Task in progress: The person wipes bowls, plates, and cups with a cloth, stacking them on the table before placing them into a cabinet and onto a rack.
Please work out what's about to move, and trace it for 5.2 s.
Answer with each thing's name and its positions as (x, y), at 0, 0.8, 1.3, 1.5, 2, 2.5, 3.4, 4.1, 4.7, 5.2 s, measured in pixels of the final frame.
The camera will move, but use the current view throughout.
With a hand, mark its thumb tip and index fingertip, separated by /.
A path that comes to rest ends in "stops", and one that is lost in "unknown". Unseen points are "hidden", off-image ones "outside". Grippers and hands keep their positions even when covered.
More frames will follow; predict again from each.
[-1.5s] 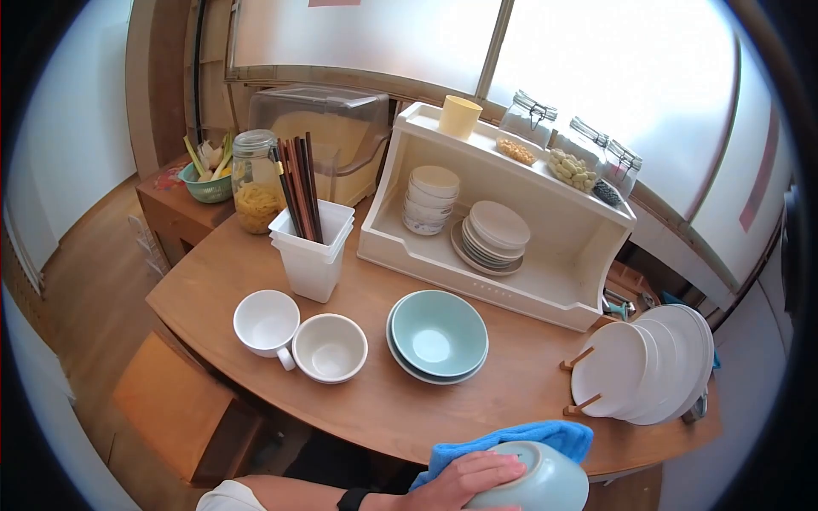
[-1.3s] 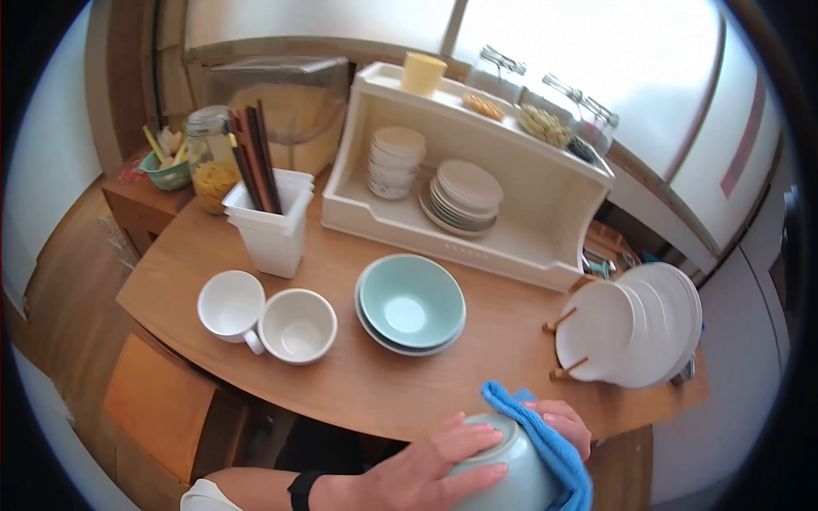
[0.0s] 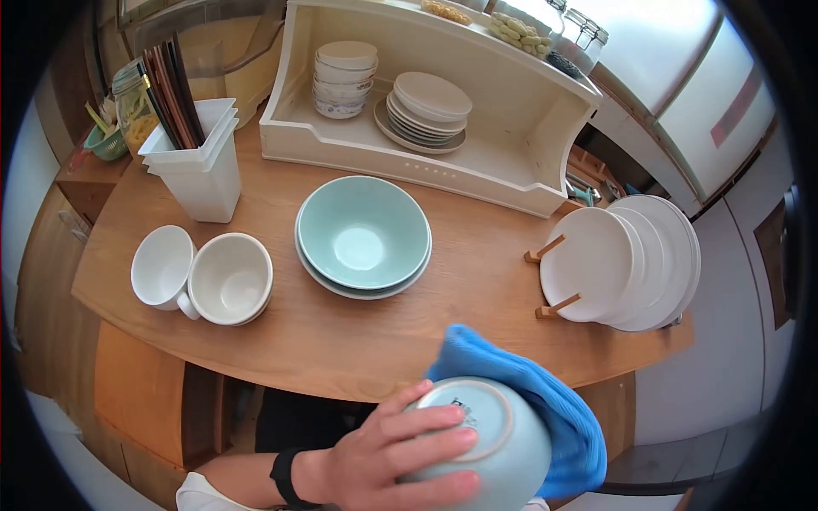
light teal bowl: (479, 447) (478, 459) (470, 477) (460, 476) (426, 450) (355, 354) (369, 392) (360, 380) (470, 376) (511, 302)
blue cloth: (543, 399) (484, 395) (533, 425) (448, 404) (540, 390) (534, 432) (438, 446) (422, 438) (558, 489) (533, 443)
left hand: (448, 508)/(479, 480) outside/(443, 496) outside outside/(418, 507) (410, 489)/(406, 435) (285, 360)/(332, 320) (372, 452)/(334, 370) (349, 442)/(336, 355) (427, 362)/(439, 327) (472, 273)/(480, 280)
right hand: (497, 391)/(516, 366) (509, 414)/(512, 391) (518, 448)/(527, 411) (507, 416)/(503, 383) (440, 418)/(452, 375) (437, 430)/(443, 385) (378, 410)/(384, 370) (387, 439)/(404, 422) (535, 489)/(515, 486) (508, 464)/(514, 441)

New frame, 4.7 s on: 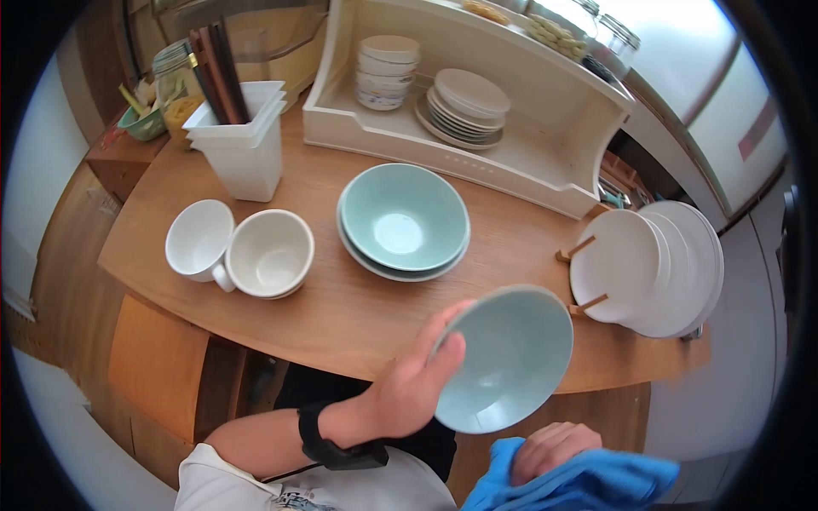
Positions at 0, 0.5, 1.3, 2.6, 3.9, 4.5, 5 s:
light teal bowl: (502, 359) (540, 294) (537, 286) stops
light teal bowl: (404, 217) (404, 217) (404, 217) (431, 277) (412, 343) (376, 363) (412, 445)
blue cloth: (575, 483) (550, 442) (532, 434) (543, 405) (406, 433) (566, 409) (492, 397)
left hand: (463, 342)/(475, 311) (508, 263)/(514, 272) (531, 331)/(515, 282) (380, 245)/(376, 217) (360, 399)/(355, 331) (323, 371)/(337, 295) (387, 507)/(405, 422)
right hand: (553, 481)/(534, 478) (525, 461)/(532, 438) (508, 452)/(522, 422) (532, 422)/(535, 391) (364, 446)/(388, 381) (465, 467)/(521, 344) (440, 393)/(416, 348)

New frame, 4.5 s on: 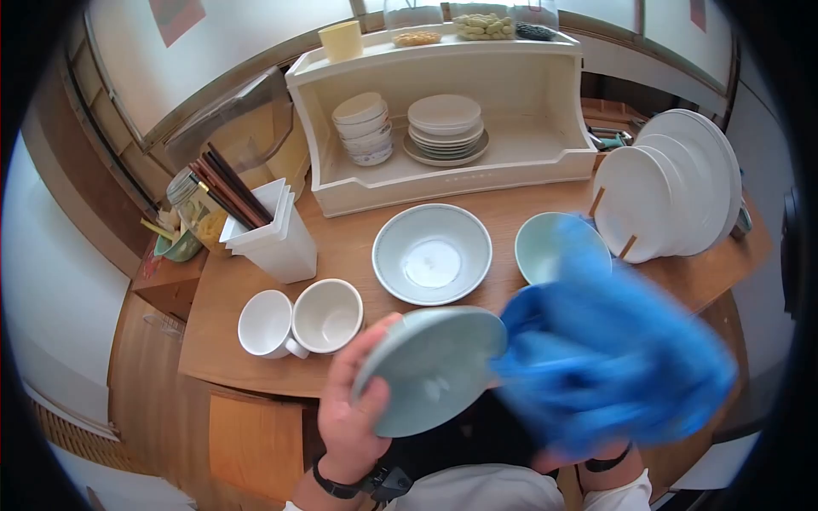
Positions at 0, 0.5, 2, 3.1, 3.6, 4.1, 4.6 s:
light teal bowl: (431, 370) (478, 428) (468, 433) (479, 435) (491, 425) (479, 394) (450, 379)
blue cloth: (603, 355) (543, 369) (537, 403) (542, 405) (558, 400) (512, 423) (476, 431)
left hand: (380, 382)/(378, 325) (455, 483)/(446, 400) (461, 469)/(432, 417) (467, 483)/(444, 426) (458, 500)/(424, 404) (459, 478)/(425, 381) (375, 421)/(402, 357)
right hand: (522, 434)/(546, 313) (492, 379)/(464, 349) (497, 390)/(505, 349) (502, 399)/(508, 353) (509, 417)/(499, 373) (495, 419)/(489, 391) (474, 446)/(471, 418)

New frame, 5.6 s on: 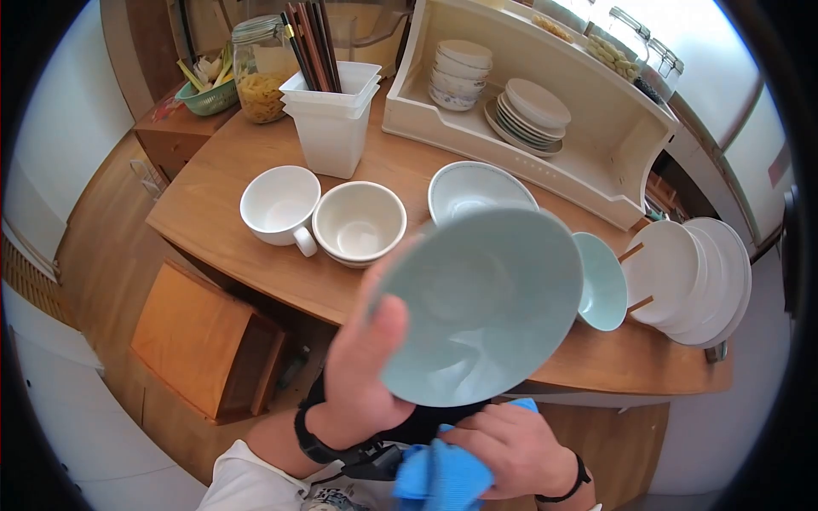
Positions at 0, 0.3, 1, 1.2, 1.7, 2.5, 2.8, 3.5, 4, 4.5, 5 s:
light teal bowl: (473, 308) (462, 296) (530, 396) (553, 396) (529, 397) (547, 432) (528, 428) (552, 353) (611, 259) (603, 276) (595, 277)
blue cloth: (442, 477) (624, 421) (555, 462) (578, 465) (589, 413) (469, 370) (592, 403) (543, 422) (527, 447) (520, 452) (527, 453)
left hand: (402, 311)/(439, 253) (350, 272)/(430, 243) (519, 449)/(506, 366) (520, 459)/(514, 378) (491, 425)/(495, 348) (487, 499)/(510, 426) (479, 478)/(502, 389) (531, 328)/(522, 292) (597, 223)/(580, 214) (597, 245)/(578, 233) (588, 247)/(568, 236)
right hand: (455, 475)/(459, 434) (627, 436)/(663, 377) (553, 383)/(525, 351) (559, 416)/(549, 376) (603, 357)/(588, 328) (555, 388)/(548, 368) (561, 383)/(567, 362) (533, 420)/(554, 387) (524, 459)/(542, 423) (521, 462)/(537, 425) (529, 460)/(538, 433)

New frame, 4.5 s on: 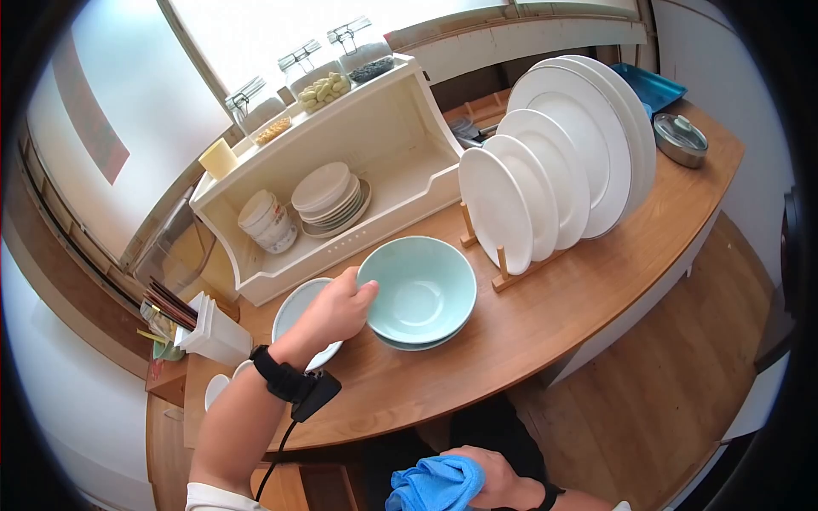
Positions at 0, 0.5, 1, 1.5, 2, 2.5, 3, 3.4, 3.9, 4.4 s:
wide white patterned bowl: (304, 318) (304, 318) (304, 318) (313, 324) (327, 370) (342, 436) (301, 431) (282, 431) stops
blue cloth: (435, 485) (437, 486) (448, 493) (431, 494) (460, 467) (382, 468) (398, 459) (321, 465) (307, 448) (305, 480)
left hand: (375, 281)/(369, 280) (376, 286)/(368, 288) (353, 292)/(347, 287) (280, 354)/(306, 358) (309, 409)/(322, 400) (307, 473)/(314, 430) (296, 485)/(277, 432) (248, 473)/(263, 424) (229, 457)/(260, 419) (243, 475)/(259, 425)
right hand: (444, 493)/(444, 455) (449, 490)/(440, 464) (449, 503)/(452, 464) (434, 502)/(433, 470) (471, 470)/(461, 451) (392, 461)/(389, 438) (425, 429)/(406, 413) (340, 457)/(312, 440) (328, 440)/(304, 425) (312, 483)/(282, 455)

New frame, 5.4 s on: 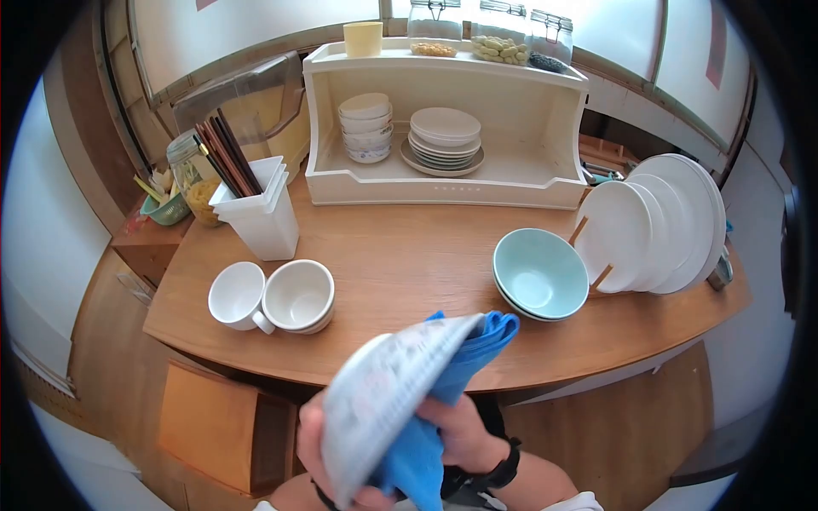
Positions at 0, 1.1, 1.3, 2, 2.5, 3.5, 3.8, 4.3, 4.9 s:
wide white patterned bowl: (389, 396) (401, 413) (386, 394) (416, 396) (434, 335) (420, 303) (421, 299) stops
blue cloth: (432, 415) (510, 392) (437, 405) (498, 393) (457, 404) (601, 331) (602, 331) (595, 341) (595, 341)
left hand: (373, 482)/(314, 377) (363, 472)/(322, 385) (362, 467)/(323, 384) (352, 435)/(346, 358) (389, 363)/(399, 348) (385, 322)/(395, 345) (397, 320)/(402, 342) (360, 387)/(365, 363) (366, 439)/(368, 418)
right hand: (418, 396)/(405, 359) (453, 411)/(465, 370) (449, 403)/(445, 370) (470, 402)/(495, 359) (481, 403)/(471, 377) (617, 344)/(612, 322) (627, 363)/(619, 329) (614, 336)/(622, 305) (571, 286)/(567, 288)

